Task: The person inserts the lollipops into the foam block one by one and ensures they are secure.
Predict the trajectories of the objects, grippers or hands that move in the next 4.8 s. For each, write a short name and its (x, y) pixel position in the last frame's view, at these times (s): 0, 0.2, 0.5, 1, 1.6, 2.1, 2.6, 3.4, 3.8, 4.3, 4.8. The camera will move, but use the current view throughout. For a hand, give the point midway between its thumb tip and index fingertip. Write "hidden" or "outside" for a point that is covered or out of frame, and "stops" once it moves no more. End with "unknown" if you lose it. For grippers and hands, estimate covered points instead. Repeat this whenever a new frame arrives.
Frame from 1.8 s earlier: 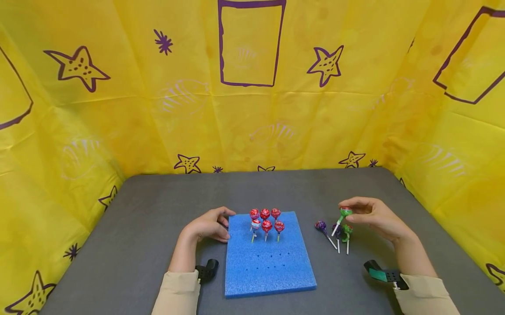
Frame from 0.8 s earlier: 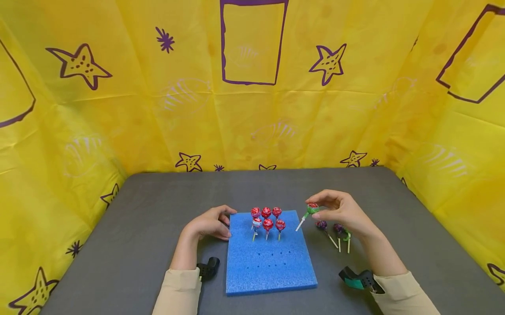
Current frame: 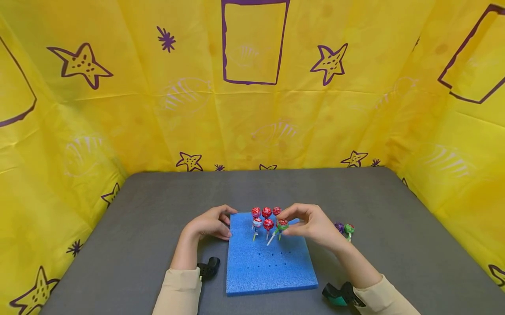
green-wrapped lollipop: (282, 226) (276, 230) (272, 235) (269, 239) (264, 243) stops
right hand: (278, 228) (272, 232) (267, 239) (265, 242) (260, 246) (264, 241) (284, 225) (337, 203) (346, 211) (348, 222) (349, 227)

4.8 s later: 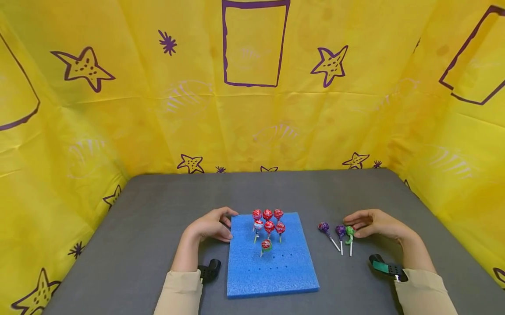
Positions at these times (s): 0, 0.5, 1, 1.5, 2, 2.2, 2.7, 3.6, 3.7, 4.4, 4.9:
green-wrapped lollipop: (350, 231) (350, 231) (350, 229) (352, 221) (345, 210) (340, 208) (318, 210) (295, 226) (293, 228) (285, 239) (283, 241)
right hand: (350, 229) (348, 232) (350, 231) (352, 223) (344, 213) (338, 210) (317, 212) (291, 229) (290, 230) (283, 242) (280, 244)

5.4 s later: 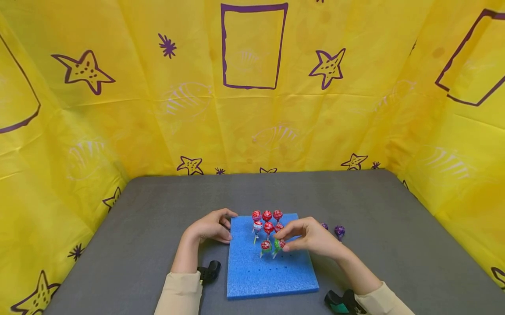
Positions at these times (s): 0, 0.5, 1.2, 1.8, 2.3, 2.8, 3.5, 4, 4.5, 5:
purple-wrapped lollipop: (339, 231) (339, 231) (339, 231) (339, 231) (339, 231) (339, 230) (339, 230) (340, 230) (340, 225) (333, 220)
right hand: (277, 246) (274, 249) (294, 227) (333, 217) (339, 227) (340, 230) (339, 232) (338, 232) (339, 226) (332, 221)

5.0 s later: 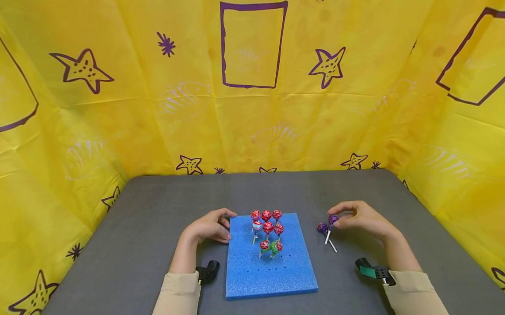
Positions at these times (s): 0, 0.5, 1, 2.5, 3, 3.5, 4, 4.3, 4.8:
purple-wrapped lollipop: (333, 220) (325, 218) (316, 220) (291, 239) (288, 243) stops
right hand: (332, 220) (323, 220) (314, 222) (289, 242) (285, 243) (285, 246) (291, 237) (299, 226) (312, 214)

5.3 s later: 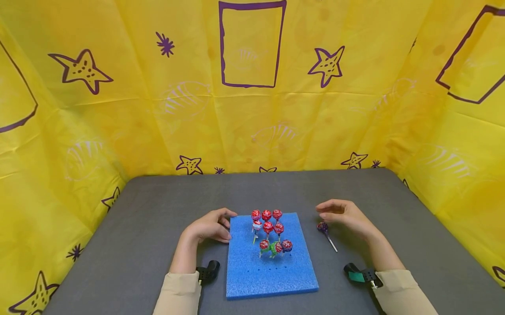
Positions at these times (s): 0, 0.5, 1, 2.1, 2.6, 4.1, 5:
purple-wrapped lollipop: (322, 227) (322, 227) (322, 225) (320, 218) (318, 213) (301, 233) (297, 238)
right hand: (318, 214) (321, 220) (319, 227) (318, 219) (317, 215) (299, 234) (295, 240)

